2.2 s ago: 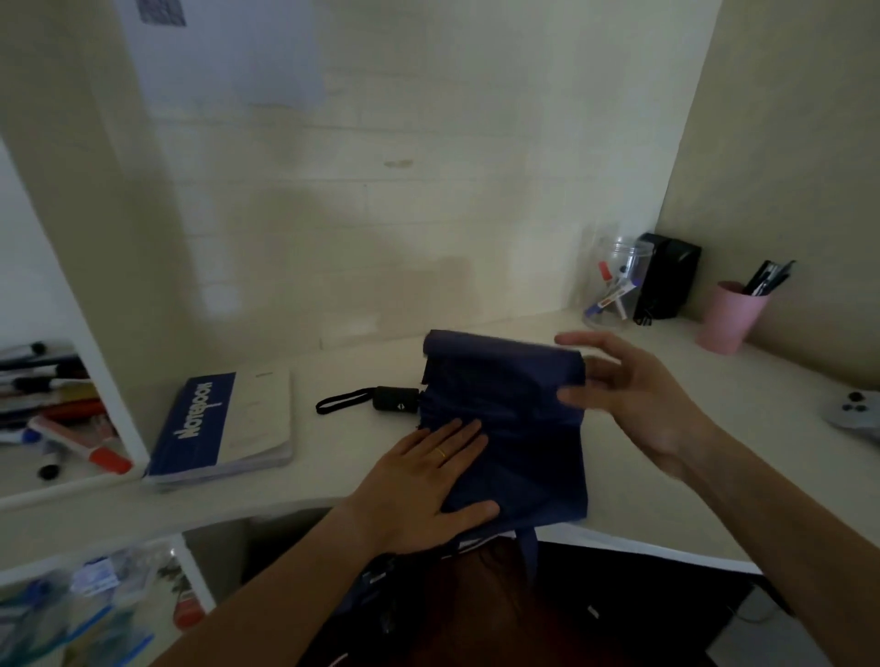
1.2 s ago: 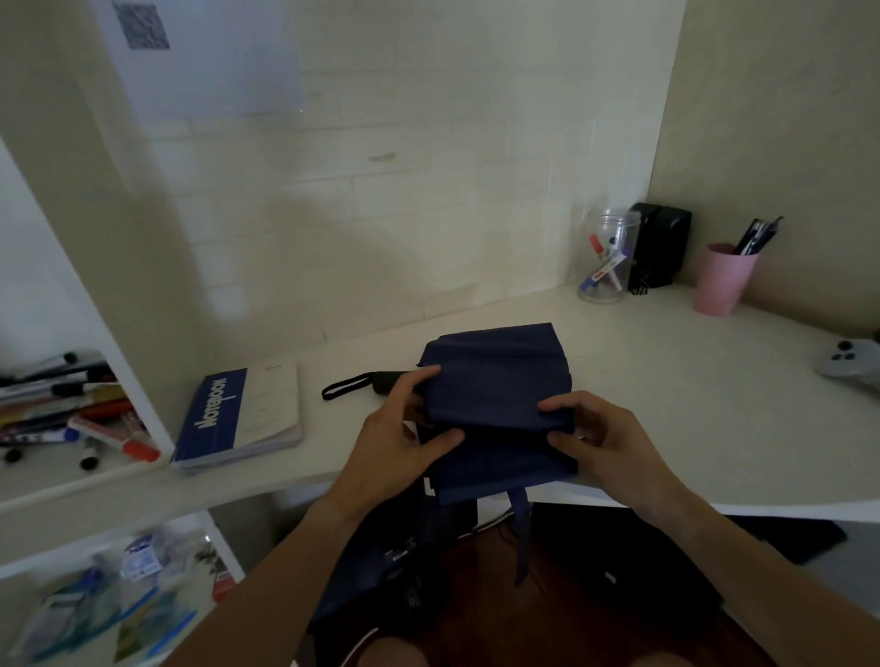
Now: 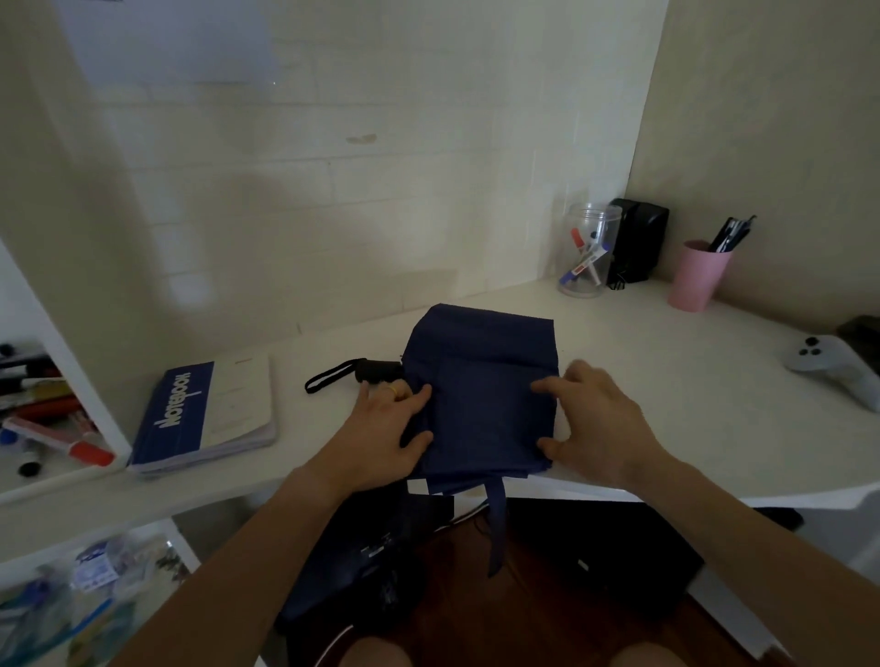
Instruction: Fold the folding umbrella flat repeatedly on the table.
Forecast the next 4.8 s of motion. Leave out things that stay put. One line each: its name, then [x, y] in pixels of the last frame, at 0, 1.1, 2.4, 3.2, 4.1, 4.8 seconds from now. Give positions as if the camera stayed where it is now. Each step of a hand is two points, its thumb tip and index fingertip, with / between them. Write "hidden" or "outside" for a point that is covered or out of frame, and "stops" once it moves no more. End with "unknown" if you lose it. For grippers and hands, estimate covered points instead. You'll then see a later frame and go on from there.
navy folding umbrella: [480, 393] [479, 383] [480, 403] [477, 414] [460, 412] [480, 412]
left hand: [432, 431]/[427, 384] [453, 452]/[466, 401] [441, 415]/[443, 382] [438, 446]/[436, 391] [436, 439]/[417, 415] [448, 459]/[472, 429]
right hand: [536, 435]/[529, 384] [525, 315]/[544, 314] [527, 394]/[529, 382] [524, 438]/[528, 380] [483, 464]/[469, 407] [509, 370]/[503, 377]

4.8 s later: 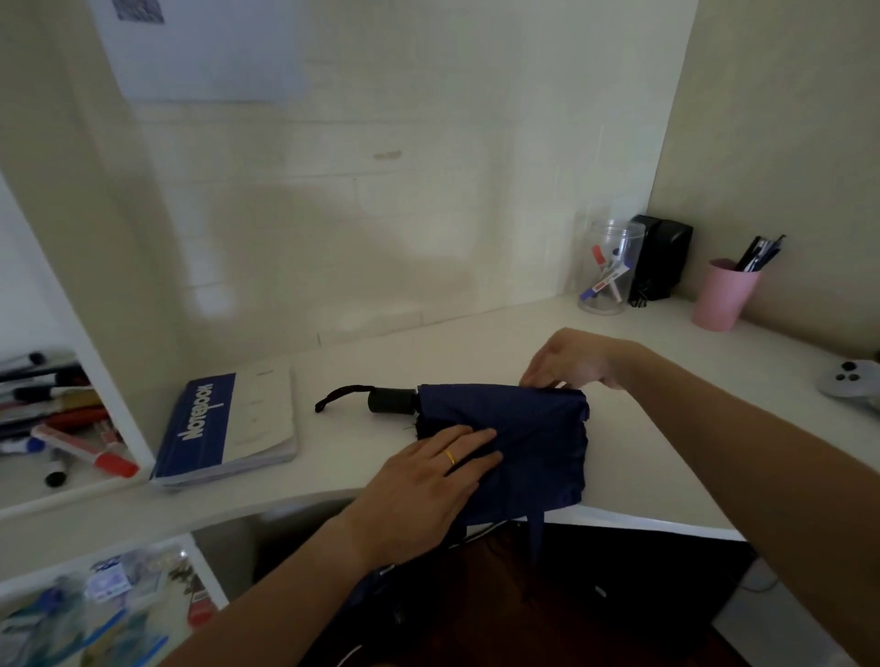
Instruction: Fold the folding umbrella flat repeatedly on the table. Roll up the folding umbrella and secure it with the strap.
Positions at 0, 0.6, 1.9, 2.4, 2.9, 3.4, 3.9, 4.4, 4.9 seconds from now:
left hand: [472, 481]/[497, 449] [474, 478]/[499, 448] [482, 455]/[496, 437] [471, 459]/[481, 423] [480, 388]/[489, 353] [472, 412]/[478, 385] [474, 423]/[482, 393] [474, 427]/[480, 399] [474, 419]/[474, 394]
right hand: [534, 390]/[528, 396] [520, 370]/[514, 372] [524, 457]/[499, 418] [514, 472]/[511, 413] [519, 480]/[510, 418] [519, 390]/[513, 372] [530, 428]/[520, 404] [587, 476]/[591, 465] [589, 503]/[578, 465]

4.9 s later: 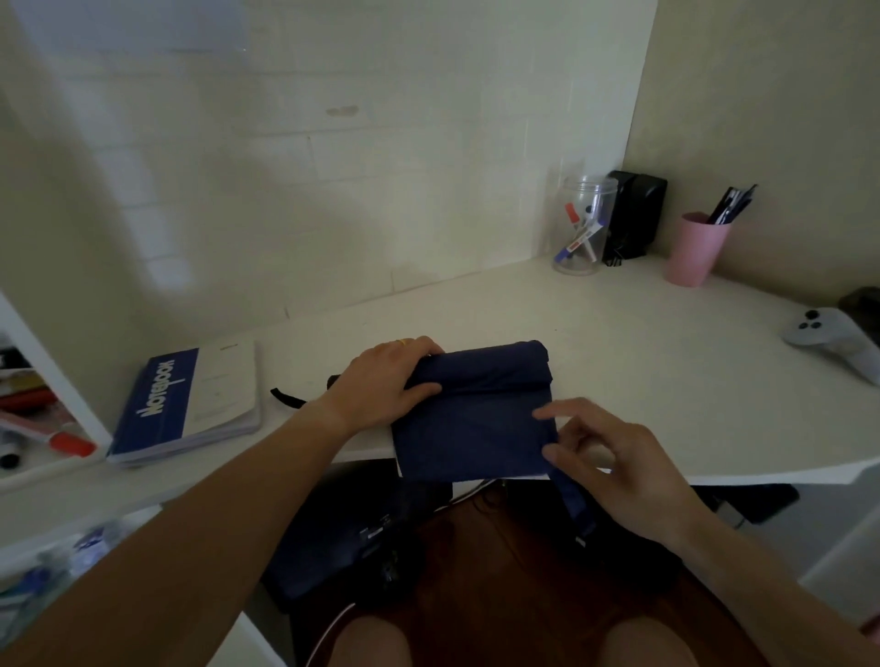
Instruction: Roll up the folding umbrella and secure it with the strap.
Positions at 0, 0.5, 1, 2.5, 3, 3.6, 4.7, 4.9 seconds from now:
left hand: [439, 383]/[439, 358] [439, 386]/[437, 358] [438, 391]/[443, 363] [439, 395]/[445, 373] [443, 398]/[452, 389] [447, 419]/[444, 374] [444, 416]/[444, 345] [441, 418]/[440, 337]
right hand: [546, 456]/[536, 421] [495, 451]/[491, 432] [499, 368]/[489, 354] [546, 454]/[532, 446] [515, 391]/[506, 367] [512, 401]/[500, 358] [565, 399]/[558, 395] [579, 355]/[575, 361]

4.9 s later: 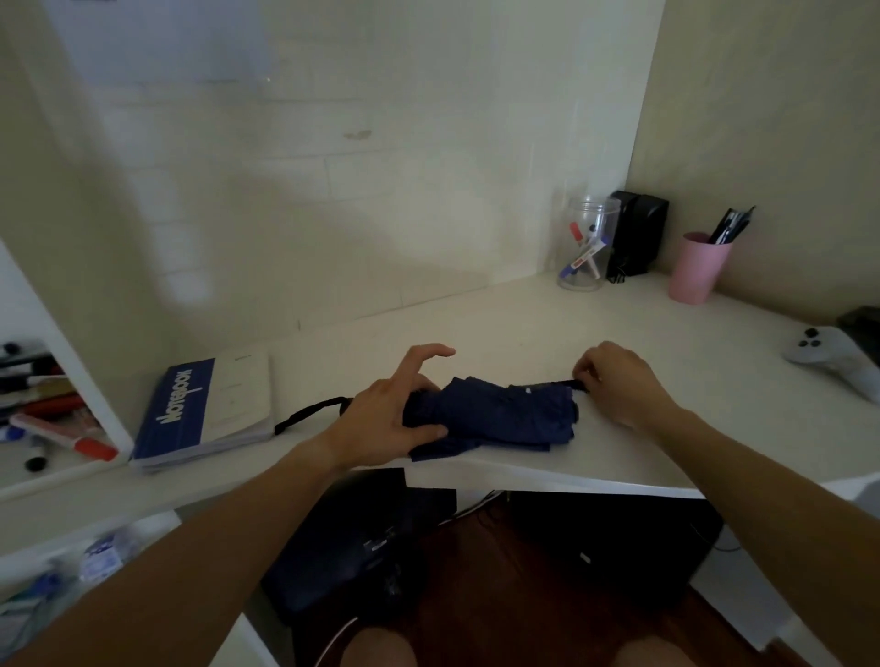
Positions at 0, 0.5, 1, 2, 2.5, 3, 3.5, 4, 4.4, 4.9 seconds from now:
navy folding umbrella: [478, 414] [472, 406] [475, 419] [481, 415] [485, 416] [465, 313] [527, 337] [540, 354] [527, 338] [548, 341]
left hand: [449, 429]/[449, 351] [449, 423]/[443, 399] [436, 425]/[444, 405] [461, 409]/[455, 348] [474, 430]/[467, 391] [461, 335]/[435, 315] [523, 372]/[490, 338] [547, 364]/[518, 330] [548, 362]/[513, 272] [582, 381]/[519, 274]
right hand: [582, 370]/[579, 375] [502, 419]/[488, 402] [508, 417]/[495, 386] [497, 392]/[496, 391] [511, 395]/[502, 391] [508, 347]/[500, 353] [543, 342]/[556, 379] [567, 341]/[592, 374] [591, 340]/[584, 358] [585, 334]/[591, 339]

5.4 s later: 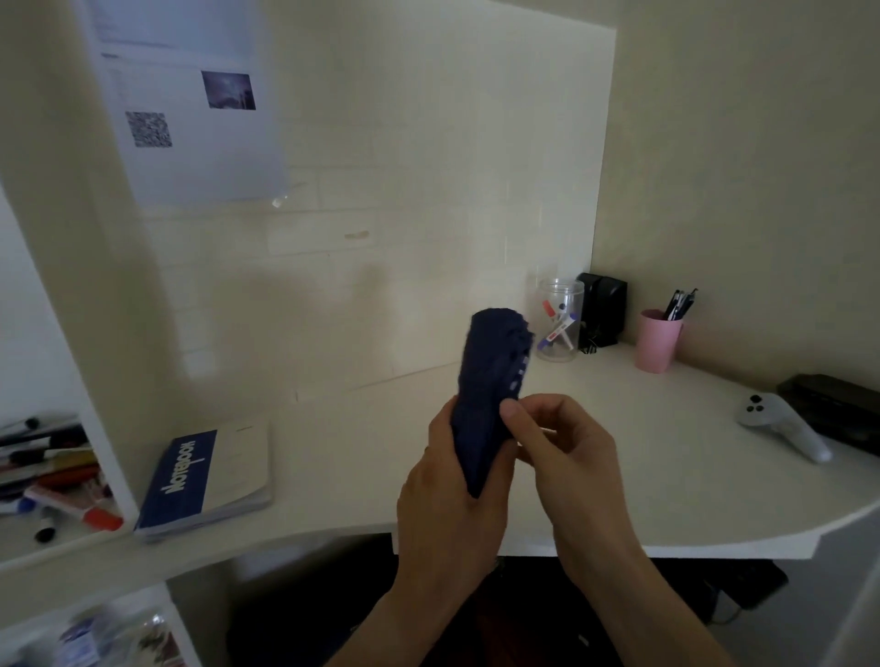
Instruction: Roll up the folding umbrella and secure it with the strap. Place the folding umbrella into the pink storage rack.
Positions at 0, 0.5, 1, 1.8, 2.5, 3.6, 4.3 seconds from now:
navy folding umbrella: [483, 413] [455, 451] [446, 436] [446, 402] [437, 386] [850, 603] outside
left hand: [509, 432]/[465, 391] [452, 324]/[460, 348] [438, 300]/[434, 337] [464, 330]/[451, 348] [486, 354]/[474, 371] [809, 612]/[783, 544] outside
right hand: [512, 405]/[513, 409] [513, 492]/[485, 461] [491, 491]/[457, 466] [476, 481]/[480, 469] [509, 462]/[473, 514] outside outside

